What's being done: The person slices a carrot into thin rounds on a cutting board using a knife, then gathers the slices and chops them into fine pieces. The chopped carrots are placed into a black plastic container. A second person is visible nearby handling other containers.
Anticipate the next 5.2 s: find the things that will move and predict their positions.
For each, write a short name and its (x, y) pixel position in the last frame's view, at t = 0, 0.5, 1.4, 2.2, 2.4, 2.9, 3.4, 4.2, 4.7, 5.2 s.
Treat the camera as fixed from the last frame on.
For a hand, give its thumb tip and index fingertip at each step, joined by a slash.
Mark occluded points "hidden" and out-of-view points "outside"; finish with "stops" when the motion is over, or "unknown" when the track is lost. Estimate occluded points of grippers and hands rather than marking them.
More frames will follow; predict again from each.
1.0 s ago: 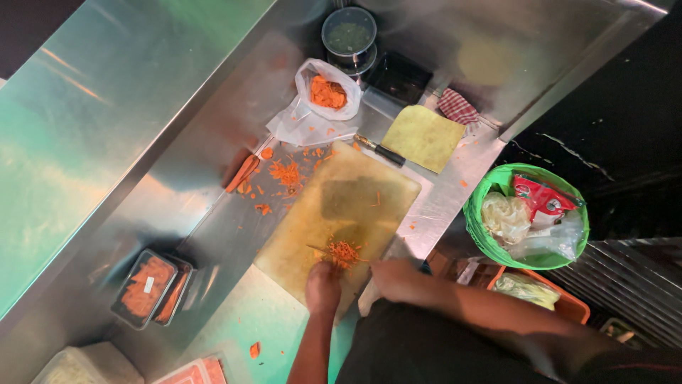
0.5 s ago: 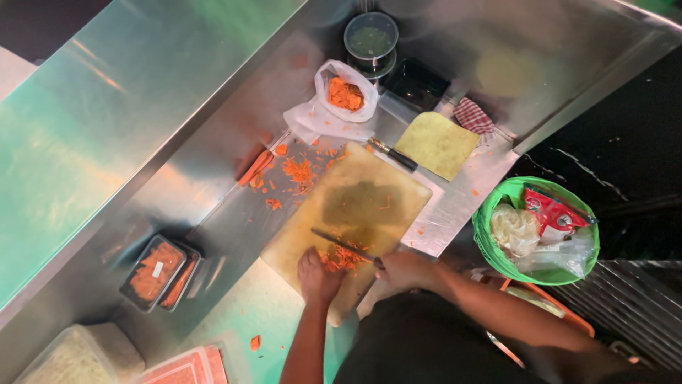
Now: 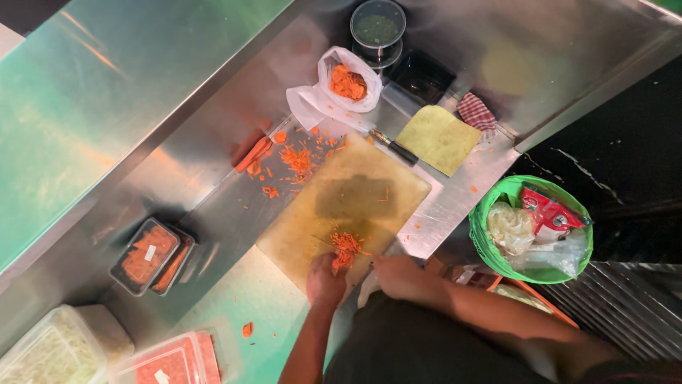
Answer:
long kitchen knife: (352, 249) (347, 257) (345, 257) (349, 258) (344, 245) (394, 198) (381, 208) (358, 251) (355, 249) (353, 244)
left hand: (345, 269)/(337, 259) (342, 263)/(344, 262) (340, 262)/(344, 261) (342, 265)/(344, 264) (355, 268)/(323, 258) (354, 241)/(336, 227) (368, 253)/(342, 230) (345, 251)/(344, 249) stops
right hand: (379, 276)/(382, 267) (378, 279)/(381, 273) (377, 277)/(382, 271) (377, 280)/(381, 274) (373, 274)/(379, 266) (422, 232)/(432, 229) (409, 241)/(419, 236) (390, 271)/(395, 268) (386, 273)/(391, 270) (382, 272)/(385, 264)

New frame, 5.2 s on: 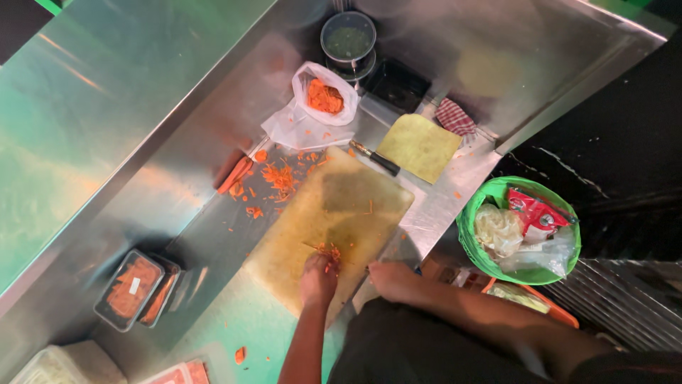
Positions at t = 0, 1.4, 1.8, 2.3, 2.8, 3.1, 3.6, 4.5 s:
long kitchen knife: (342, 258) (365, 280) (331, 213) (369, 185) (407, 206) (400, 187) (400, 204) (351, 196)
bunch of cut carrot strips: (330, 257) (332, 264) (314, 222) (290, 197) (271, 173) (270, 181) stops
left hand: (335, 269)/(332, 266) (314, 319)/(306, 312) (337, 330)/(307, 332) (347, 252)/(296, 270) (269, 156)/(233, 155) (362, 213)/(366, 189) (284, 202)/(268, 185) (260, 271)/(249, 266)
right hand: (373, 285)/(376, 276) (393, 283)/(396, 277) (357, 214)/(367, 205) (401, 206)/(412, 207) (444, 231)/(452, 232) (439, 222)/(445, 220) (430, 228)/(434, 219) (383, 213)/(388, 207)

